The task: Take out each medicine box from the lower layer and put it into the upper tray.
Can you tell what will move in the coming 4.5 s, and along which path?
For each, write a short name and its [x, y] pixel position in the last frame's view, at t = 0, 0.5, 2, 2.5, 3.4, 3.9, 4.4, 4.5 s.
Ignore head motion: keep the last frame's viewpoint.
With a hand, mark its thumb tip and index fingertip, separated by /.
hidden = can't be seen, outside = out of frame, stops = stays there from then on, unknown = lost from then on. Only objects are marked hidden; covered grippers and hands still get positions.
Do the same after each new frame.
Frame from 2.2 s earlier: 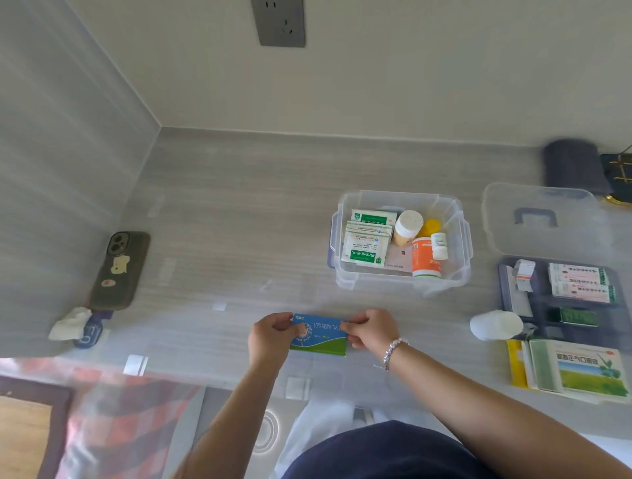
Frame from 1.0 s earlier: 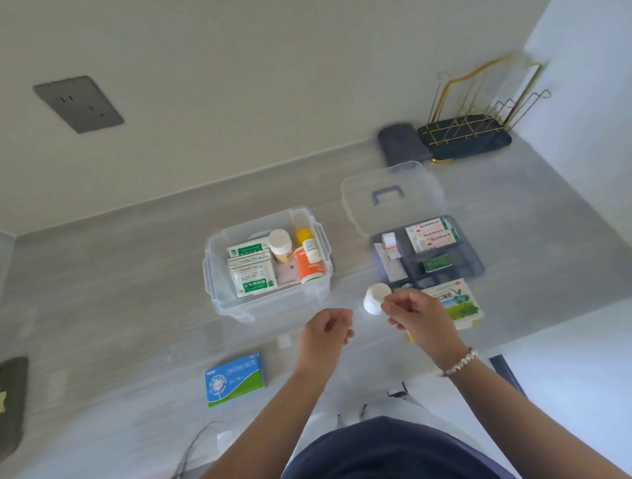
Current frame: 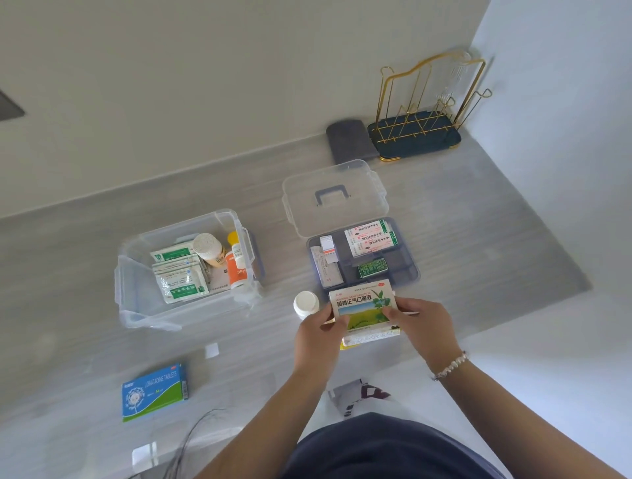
white medicine box with landscape picture: [363, 307] [256, 275] [195, 296] [187, 300] stops
bunch of white and green sachets: [182, 278] [182, 278] [182, 278] [182, 278] [176, 271] stops
left hand: [344, 312]/[347, 301] [221, 281]/[220, 260] [155, 273]/[163, 268] [140, 279]/[121, 260] [140, 278]/[125, 261] [140, 278]/[127, 260] [138, 276]/[125, 260] [136, 275]/[124, 262]
right hand: [388, 305]/[383, 297] [279, 279]/[278, 265] [205, 286]/[221, 284] [192, 277]/[210, 285] [175, 267]/[177, 252] [171, 254]/[182, 258] [172, 260]/[171, 254] [169, 259]/[166, 247]

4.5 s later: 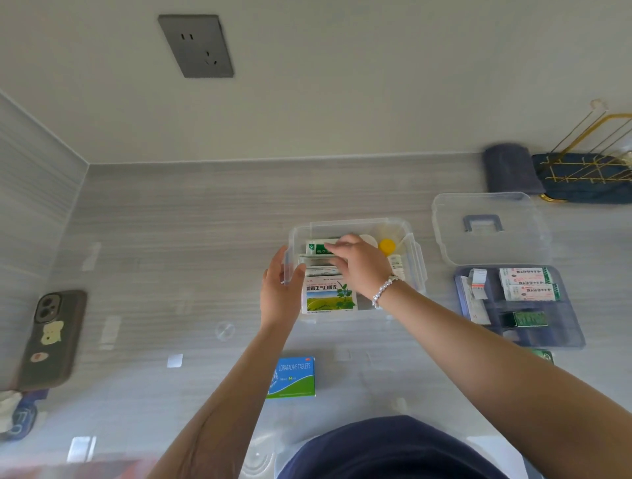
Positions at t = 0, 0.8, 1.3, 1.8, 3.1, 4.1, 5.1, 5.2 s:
green and white medicine box: [542, 355] [542, 355] [530, 374] [529, 368] [345, 284] [329, 287] stops
left hand: [301, 263]/[286, 245] [476, 359]/[481, 352] [498, 381]/[520, 376] [503, 374]/[512, 362] [328, 285]/[322, 281] [303, 281]/[304, 259] [478, 367]/[487, 368] [487, 374]/[493, 374]
right hand: [332, 254]/[326, 240] [533, 356]/[522, 347] [544, 385]/[544, 365] [553, 374]/[546, 364] [365, 277]/[378, 293] [349, 283]/[355, 281] [534, 368]/[529, 358] [540, 376]/[536, 363]

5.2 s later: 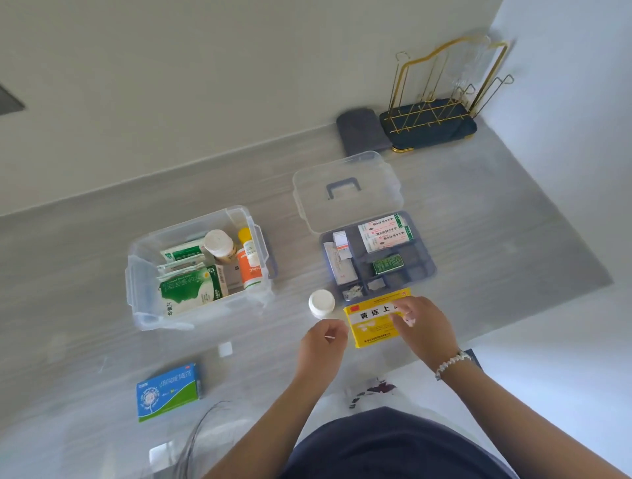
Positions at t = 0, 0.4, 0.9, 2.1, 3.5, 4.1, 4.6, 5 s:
yellow medicine box: [380, 318] [385, 316] [365, 287] [192, 284] [188, 291] stops
white plastic pill bottle: [322, 303] [322, 303] [322, 303] [322, 303] [322, 303] [311, 297] [232, 280] [177, 260]
left hand: [342, 326]/[349, 324] [365, 324]/[371, 317] [336, 299]/[338, 281] [162, 288]/[155, 279] [214, 299]/[209, 285] [289, 305]/[281, 286] [214, 290]/[201, 267] [160, 267]/[155, 249]
right hand: [392, 312]/[392, 301] [401, 319]/[407, 300] [396, 287]/[398, 272] [219, 278]/[231, 267] [292, 296]/[301, 273] [307, 297]/[310, 277] [244, 268]/[240, 258] [186, 259]/[186, 243]

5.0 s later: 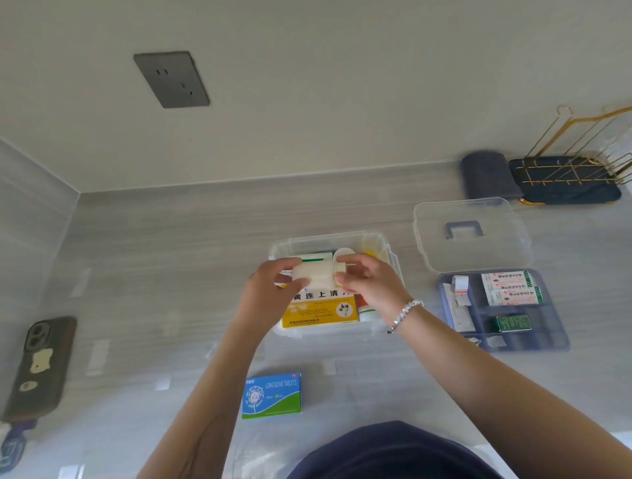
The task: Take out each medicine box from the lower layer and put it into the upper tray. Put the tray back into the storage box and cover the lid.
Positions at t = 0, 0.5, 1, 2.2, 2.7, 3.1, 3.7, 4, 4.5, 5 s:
white plastic pill bottle: [318, 274] [306, 267] [306, 268] [306, 268] [306, 268] [306, 268] hidden hidden hidden hidden
blue-gray compartment tray: [504, 311] [504, 311] [504, 311] [501, 309] [510, 312] [451, 291] [333, 272] [335, 281] stops
left hand: [307, 277]/[301, 258] [293, 269]/[291, 257] [326, 275]/[323, 267] [460, 319]/[463, 326] [456, 310]/[445, 296] [379, 297]/[376, 277] [269, 285]/[264, 267] [276, 294]/[270, 281] [275, 295]/[274, 285] [360, 292]/[363, 284]
right hand: [333, 276]/[336, 260] [324, 267]/[321, 257] [361, 277]/[353, 272] [538, 323]/[550, 310] [565, 318]/[558, 314] [521, 294]/[520, 279] [392, 271]/[395, 256] [394, 281]/[395, 270] [393, 283]/[394, 272] [424, 290]/[424, 281]

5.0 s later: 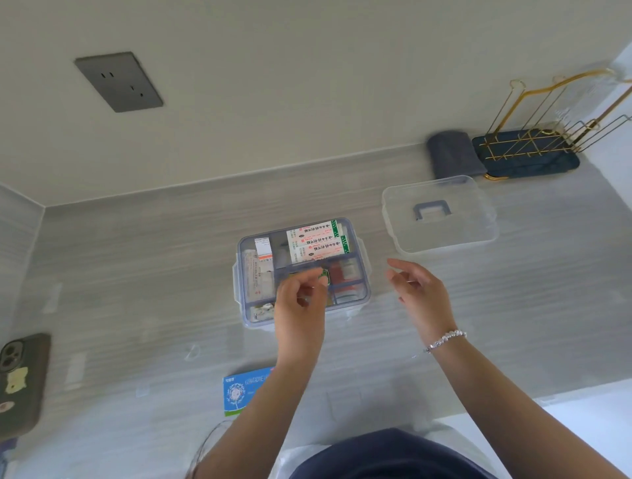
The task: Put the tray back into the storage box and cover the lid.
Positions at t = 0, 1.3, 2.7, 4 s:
clear lid with handle: [438, 212] [462, 203] [301, 270] [301, 271]
left hand: [321, 278]/[323, 270] [431, 220]/[401, 197] [238, 254]/[247, 262] [245, 273]/[241, 265]
right hand: [387, 271]/[386, 262] [523, 191]/[527, 181] [344, 234]/[349, 226] [351, 257]/[363, 239]

